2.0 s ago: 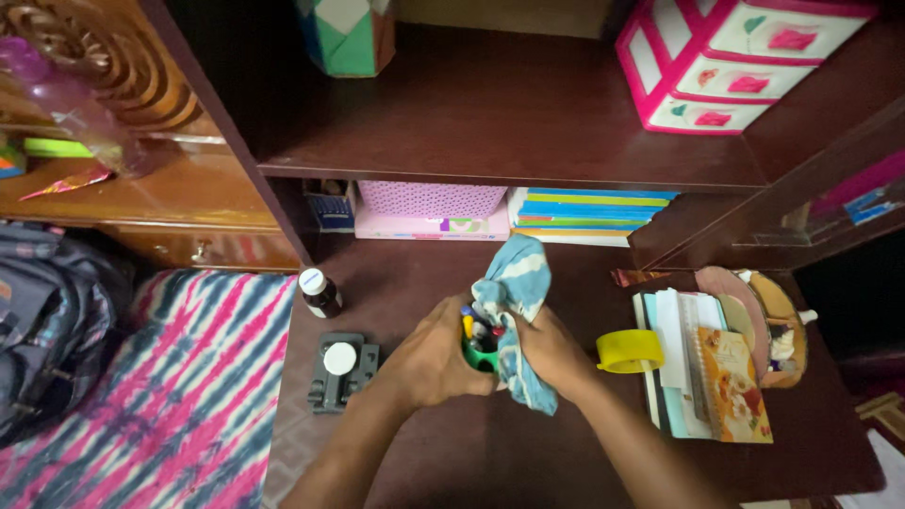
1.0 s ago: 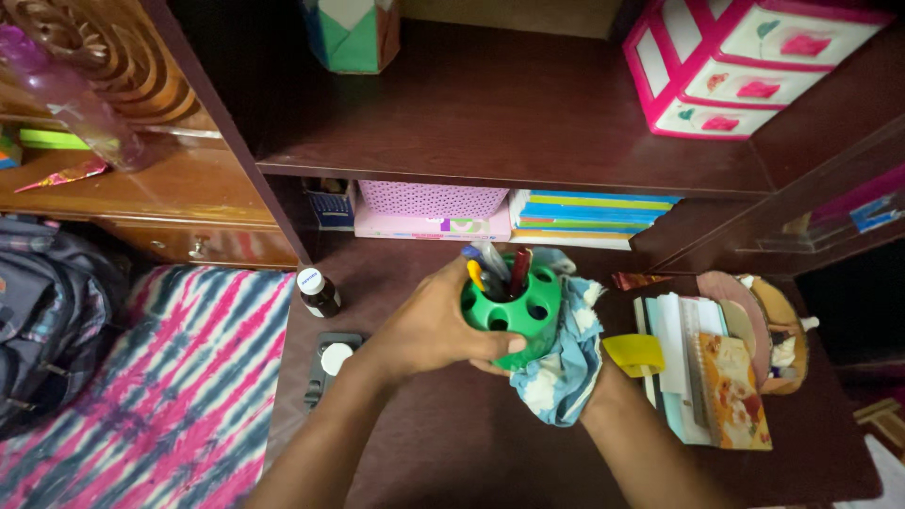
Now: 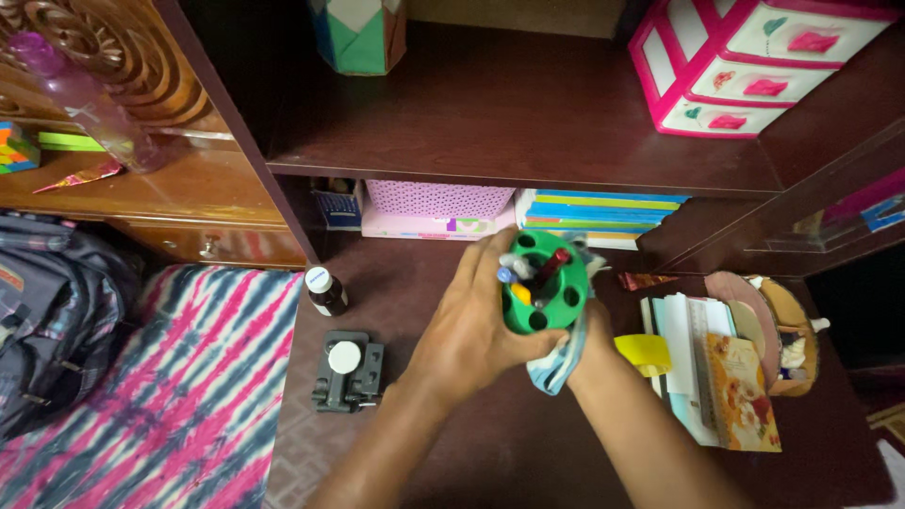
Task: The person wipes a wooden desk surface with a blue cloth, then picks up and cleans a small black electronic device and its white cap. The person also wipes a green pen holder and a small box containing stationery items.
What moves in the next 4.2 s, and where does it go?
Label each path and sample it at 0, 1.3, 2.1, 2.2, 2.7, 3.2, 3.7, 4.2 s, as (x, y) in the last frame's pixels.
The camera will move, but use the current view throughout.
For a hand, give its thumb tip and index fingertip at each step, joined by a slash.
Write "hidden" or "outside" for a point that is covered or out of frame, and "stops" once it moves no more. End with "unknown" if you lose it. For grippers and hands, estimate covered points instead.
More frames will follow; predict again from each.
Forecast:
green round pen holder with pens: (542, 284) (583, 316) stops
blue and white cloth: (561, 353) (585, 436) (502, 380) (504, 378) (518, 347) (565, 261) (577, 350) (537, 370)
multicolored hexagonal stationery box: (359, 34) (359, 34) (359, 33) (350, 24) (360, 30) (446, 88) (507, 257) (479, 328)
left hand: (560, 341)/(509, 224) (565, 346)/(559, 279) (409, 56)/(306, 16) (396, 44)/(309, 8) (389, 40)/outside (464, 164)/(405, 120) (488, 328)/(454, 265) (450, 332)/(464, 325)
right hand: (556, 266)/(532, 254) (549, 420)/(542, 418) (468, 360)/(465, 367) (470, 358)/(466, 365) (489, 317)/(489, 312) (569, 206)/(540, 205) (569, 270)/(549, 276) (530, 333)/(524, 329)

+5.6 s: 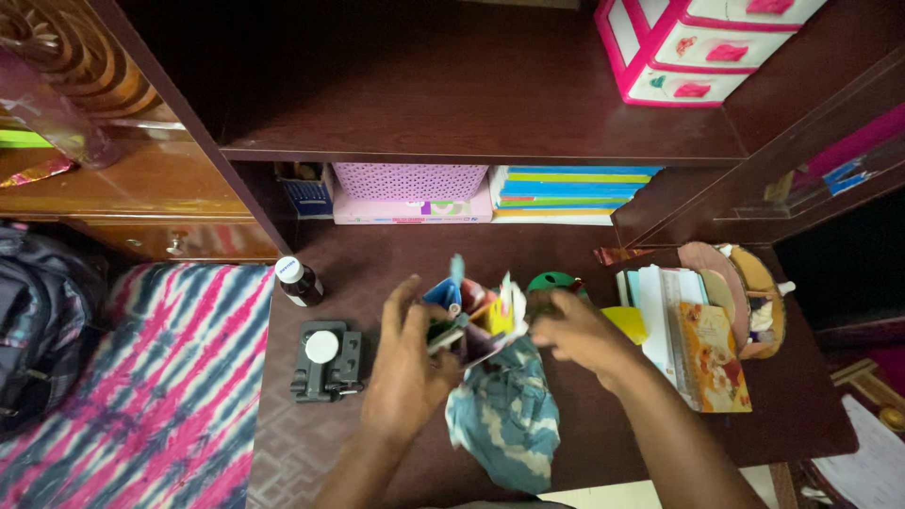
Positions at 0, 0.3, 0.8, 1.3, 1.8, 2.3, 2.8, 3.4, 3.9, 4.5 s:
blue and white cloth: (505, 414) (505, 414) (505, 414) (505, 414) (505, 414) (505, 414) (505, 414) (498, 429) (487, 370) (491, 404)
multicolored hexagonal stationery box: (471, 320) (453, 327) (446, 316) (443, 310) (436, 306) (425, 300) (425, 303) (425, 301) (435, 320) (429, 320)
left hand: (448, 354)/(441, 315) (418, 338)/(385, 302) (383, 310)/(384, 308) (426, 351)/(422, 332) (396, 338)/(383, 303) (388, 340)/(346, 286) (424, 347)/(390, 297) (407, 312)/(392, 280) (399, 310)/(409, 309) (393, 296)/(389, 288)
right hand: (531, 330)/(525, 307) (509, 352)/(477, 312) (496, 353)/(480, 332) (478, 352)/(480, 344) (491, 360)/(496, 357) (494, 339)/(473, 301) (477, 333)/(471, 300) (479, 391)/(482, 330) (506, 351)/(514, 330) (487, 383)/(500, 325)

